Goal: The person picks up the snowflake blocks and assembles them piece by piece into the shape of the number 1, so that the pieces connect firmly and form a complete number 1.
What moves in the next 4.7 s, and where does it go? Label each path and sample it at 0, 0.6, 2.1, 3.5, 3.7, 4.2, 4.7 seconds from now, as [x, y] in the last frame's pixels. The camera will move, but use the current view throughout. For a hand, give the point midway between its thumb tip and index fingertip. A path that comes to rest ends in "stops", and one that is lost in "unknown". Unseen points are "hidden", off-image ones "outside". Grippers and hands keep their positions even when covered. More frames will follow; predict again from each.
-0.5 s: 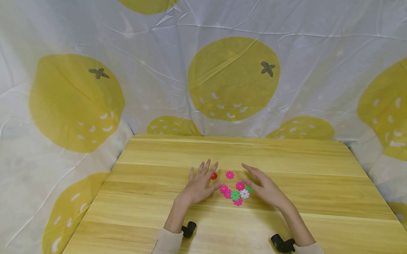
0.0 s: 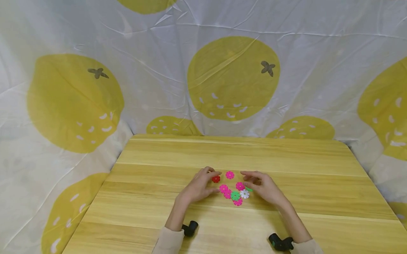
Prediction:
pink snowflake block: [224, 189] [223, 189] [221, 186] [230, 175] stops
pink snowflake block: [240, 186] [239, 186] [243, 184] [238, 175] stops
left hand: [217, 182] [219, 190] [216, 185] [225, 176] stops
right hand: [239, 179] [237, 185] [237, 185] [234, 175] stops

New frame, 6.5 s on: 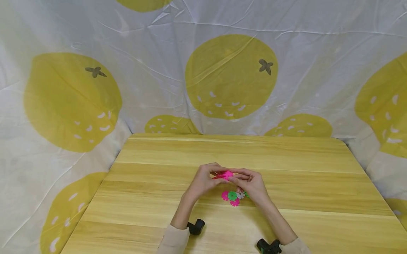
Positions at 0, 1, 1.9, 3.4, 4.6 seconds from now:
pink snowflake block: [221, 176] [212, 173] [211, 173] [215, 173] [215, 173]
pink snowflake block: [228, 174] [219, 172] [218, 172] [222, 174] [222, 174]
left hand: [225, 176] [216, 173] [217, 173] [219, 175] [220, 175]

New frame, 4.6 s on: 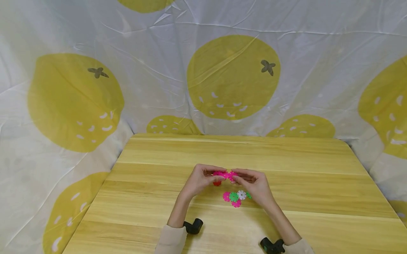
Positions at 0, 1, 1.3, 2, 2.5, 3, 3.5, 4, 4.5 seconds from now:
light green snowflake block: [234, 197] [234, 197] [234, 197] [234, 197] [234, 197] [234, 197] [234, 197] [235, 196] [236, 187]
right hand: [230, 176] [229, 177] [228, 178] [229, 176] [229, 176] [230, 176] [230, 192] [229, 198] [231, 187]

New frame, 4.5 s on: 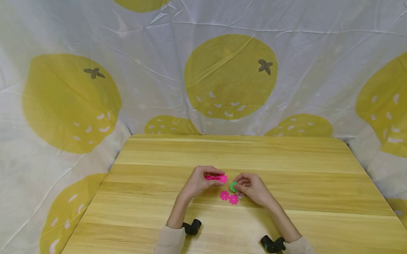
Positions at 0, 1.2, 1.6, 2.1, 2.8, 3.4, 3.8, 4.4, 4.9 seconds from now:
light green snowflake block: [234, 187] [232, 176] [232, 175] [231, 176] [229, 179] stops
right hand: [230, 187] [229, 175] [229, 174] [229, 175] stops

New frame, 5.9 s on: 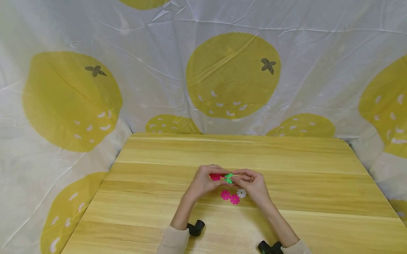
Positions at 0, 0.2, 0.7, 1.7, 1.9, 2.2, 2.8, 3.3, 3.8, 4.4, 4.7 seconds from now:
light green snowflake block: [229, 179] [226, 176] [222, 175] [222, 177] [222, 177] [221, 176] [222, 177] stops
pink snowflake block: [225, 195] [225, 195] [225, 195] [227, 196] [227, 192] [228, 190] [231, 182] [232, 175] stops
right hand: [228, 176] [228, 176] [223, 193] [221, 198] [222, 194] [224, 190] [228, 181] [230, 176] stops

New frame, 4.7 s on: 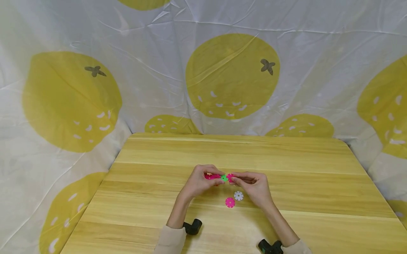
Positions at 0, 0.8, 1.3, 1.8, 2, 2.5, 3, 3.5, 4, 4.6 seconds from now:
light green snowflake block: [225, 178] [224, 179] [224, 177] [224, 177] [223, 176] [218, 176] [215, 176] stops
pink snowflake block: [230, 178] [230, 179] [231, 176] [230, 177] [229, 178] [226, 177] [222, 176] stops
right hand: [229, 178] [228, 178] [229, 176] [229, 176] [229, 176] [227, 180] [225, 196] [225, 200] [225, 204] [225, 205]

